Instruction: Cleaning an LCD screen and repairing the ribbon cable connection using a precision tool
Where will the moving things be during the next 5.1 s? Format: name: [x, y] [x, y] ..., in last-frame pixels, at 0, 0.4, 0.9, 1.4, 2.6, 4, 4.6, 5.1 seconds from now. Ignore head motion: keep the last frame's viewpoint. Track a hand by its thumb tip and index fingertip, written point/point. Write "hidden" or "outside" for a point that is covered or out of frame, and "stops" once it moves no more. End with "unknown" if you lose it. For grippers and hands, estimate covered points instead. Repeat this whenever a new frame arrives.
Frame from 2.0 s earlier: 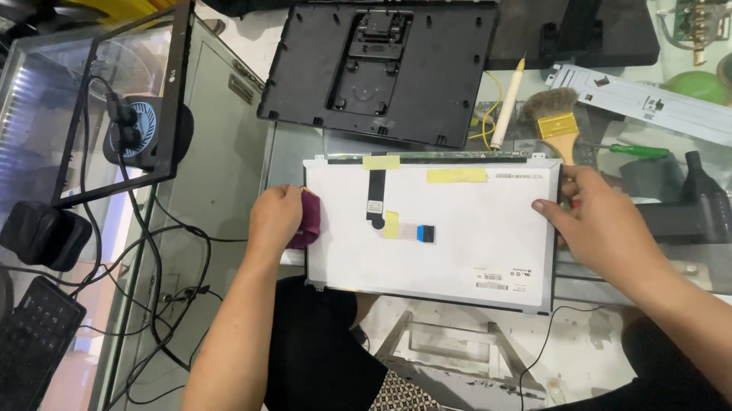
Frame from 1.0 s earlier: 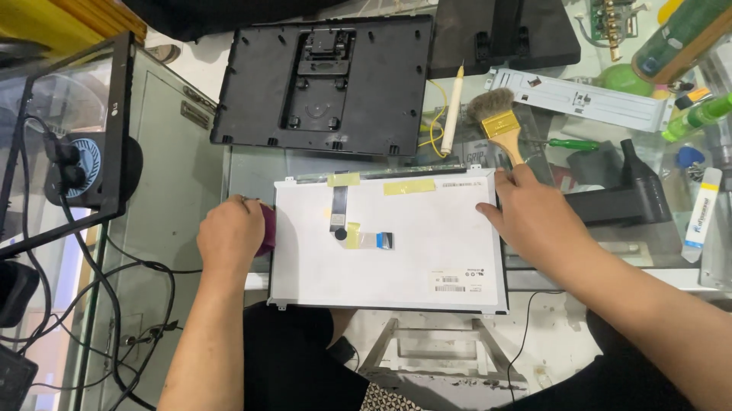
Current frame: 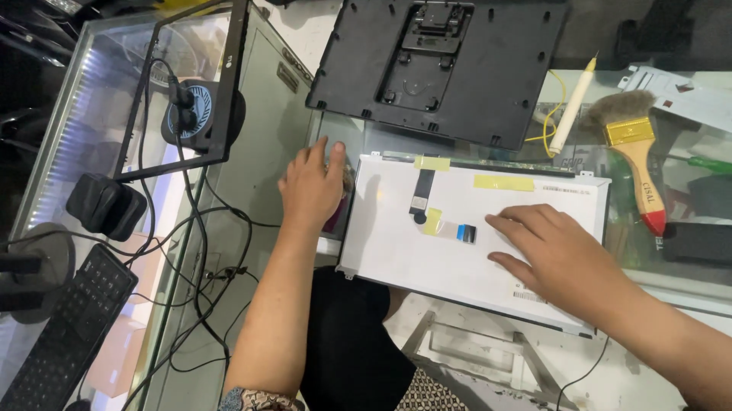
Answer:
magenta patterned cloth: [339, 208] [322, 203] stops
flat ribbon cable: [420, 217] [420, 217] [435, 226] [442, 196] [455, 90] [485, 173] [472, 110] [472, 110]
left hand: [338, 148]/[326, 138] [370, 189]/[364, 163] [432, 243]/[433, 218] [419, 201]/[422, 197] [380, 184]/[371, 153] [438, 202]/[445, 191] [410, 189]/[444, 173] [446, 184]/[444, 176]
right hand: [493, 259]/[490, 218] [458, 242]/[462, 223] [475, 210]/[477, 199] [465, 263]/[476, 196] [444, 136]/[449, 145] [494, 210]/[485, 193] [587, 271]/[589, 218] [580, 268]/[582, 215]

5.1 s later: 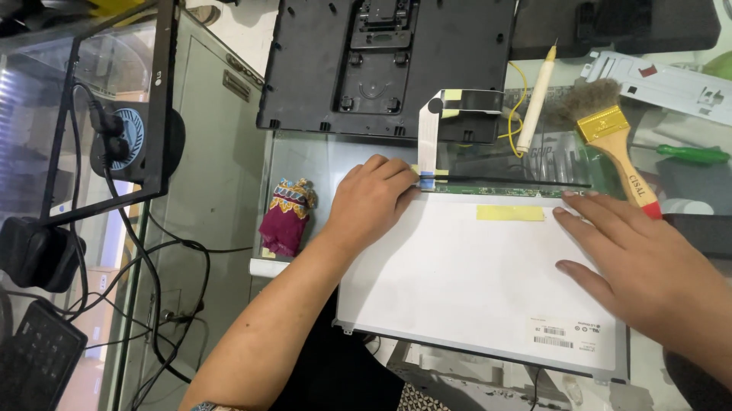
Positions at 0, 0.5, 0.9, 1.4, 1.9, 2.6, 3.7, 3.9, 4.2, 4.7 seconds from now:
left hand: [415, 189]/[413, 180] [421, 182]/[405, 189] [411, 180]/[411, 180] [399, 182]/[402, 169] [413, 187]/[413, 185] [409, 190]/[417, 185] [418, 168]/[417, 160] [422, 170]/[418, 160] [423, 168]/[421, 163] [421, 168]/[420, 166]
right hand: [563, 269]/[560, 213] [553, 270]/[546, 211] [521, 241]/[511, 212] [446, 188]/[440, 177] [447, 195]/[444, 193] [455, 202]/[443, 198] [458, 194]/[447, 197] stops

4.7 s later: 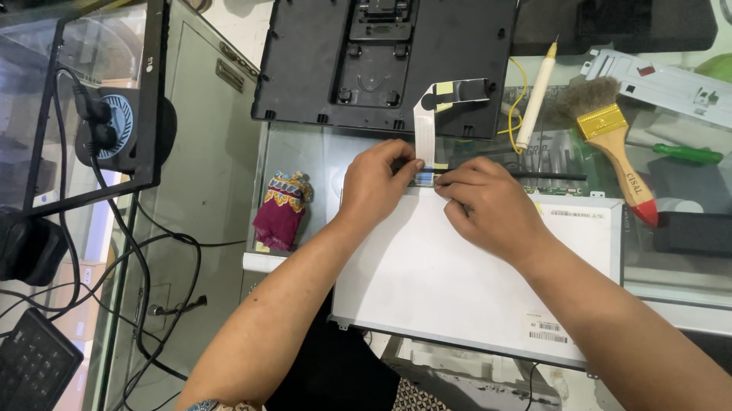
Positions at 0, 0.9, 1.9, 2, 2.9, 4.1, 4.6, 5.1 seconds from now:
flat ribbon cable: [429, 103] [435, 100] [469, 107] [480, 108] [488, 118] [482, 116] [444, 103] [444, 103]
left hand: [417, 165]/[416, 163] [404, 173]/[410, 161] [401, 179]/[402, 173] [402, 178]/[401, 171] [400, 176]/[401, 169] [360, 153]/[368, 145] [400, 189]/[424, 165] [371, 166]/[385, 147]
right hand: [451, 194]/[440, 197] [462, 171]/[452, 166] [441, 160]/[446, 156] [449, 159]/[456, 158] [449, 158]/[455, 155] [447, 160]/[454, 158] [540, 192]/[532, 188] outside

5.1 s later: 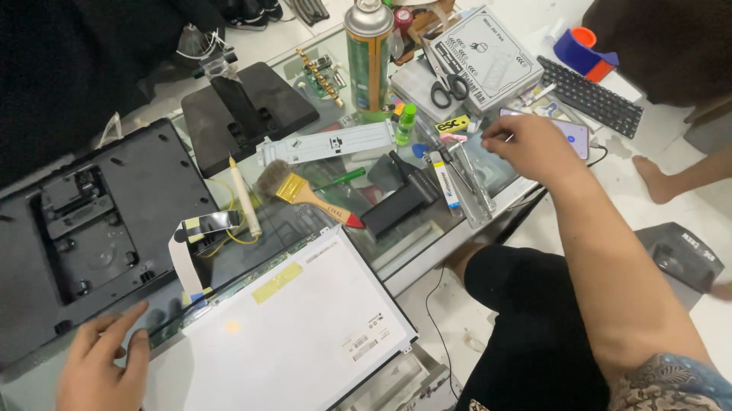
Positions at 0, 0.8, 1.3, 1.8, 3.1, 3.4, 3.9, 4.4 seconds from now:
cream probe pen with yellow wire: [244, 199] [244, 199] [244, 199] [244, 199] [244, 199] [254, 179] [300, 124] [226, 337]
blue-tipped probe pen: hidden hidden hidden hidden hidden hidden [270, 143] [285, 209]
left hand: [141, 331]/[146, 305] [146, 335]/[155, 308] [140, 337]/[148, 311] [143, 334]/[151, 309] [132, 339]/[135, 308] [132, 331]/[119, 297] [134, 335]/[113, 294] [273, 344]/[248, 322]
right hand: [485, 144]/[484, 142] [431, 174]/[417, 161] [512, 85]/[509, 74] [518, 72]/[540, 41] [245, 254]/[240, 230] [275, 200]/[271, 197] [310, 80]/[312, 80] [182, 313]/[198, 328]

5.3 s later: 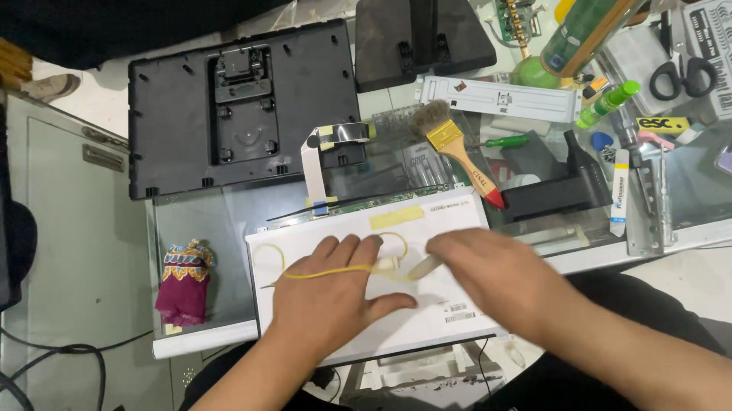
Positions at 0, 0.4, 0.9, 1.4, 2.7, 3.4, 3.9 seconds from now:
cream probe pen with yellow wire: [383, 264] [215, 273] [219, 237] [254, 261] [289, 269] [270, 260] [270, 253]
blue-tipped probe pen: [427, 266] [592, 140] [494, 227] [455, 275] [466, 261] [509, 226] [436, 174]
left hand: [413, 305]/[371, 249] [240, 249]/[239, 232] [252, 211]/[250, 199] [283, 238]/[282, 236] [307, 241]/[301, 236] [304, 225]/[300, 234] [302, 224]/[298, 231]
right hand: [450, 268]/[433, 249] [564, 153]/[571, 144] [480, 238]/[470, 227] [483, 305]/[441, 297] [499, 271]/[464, 269] [495, 237]/[481, 213] [418, 189]/[408, 184]

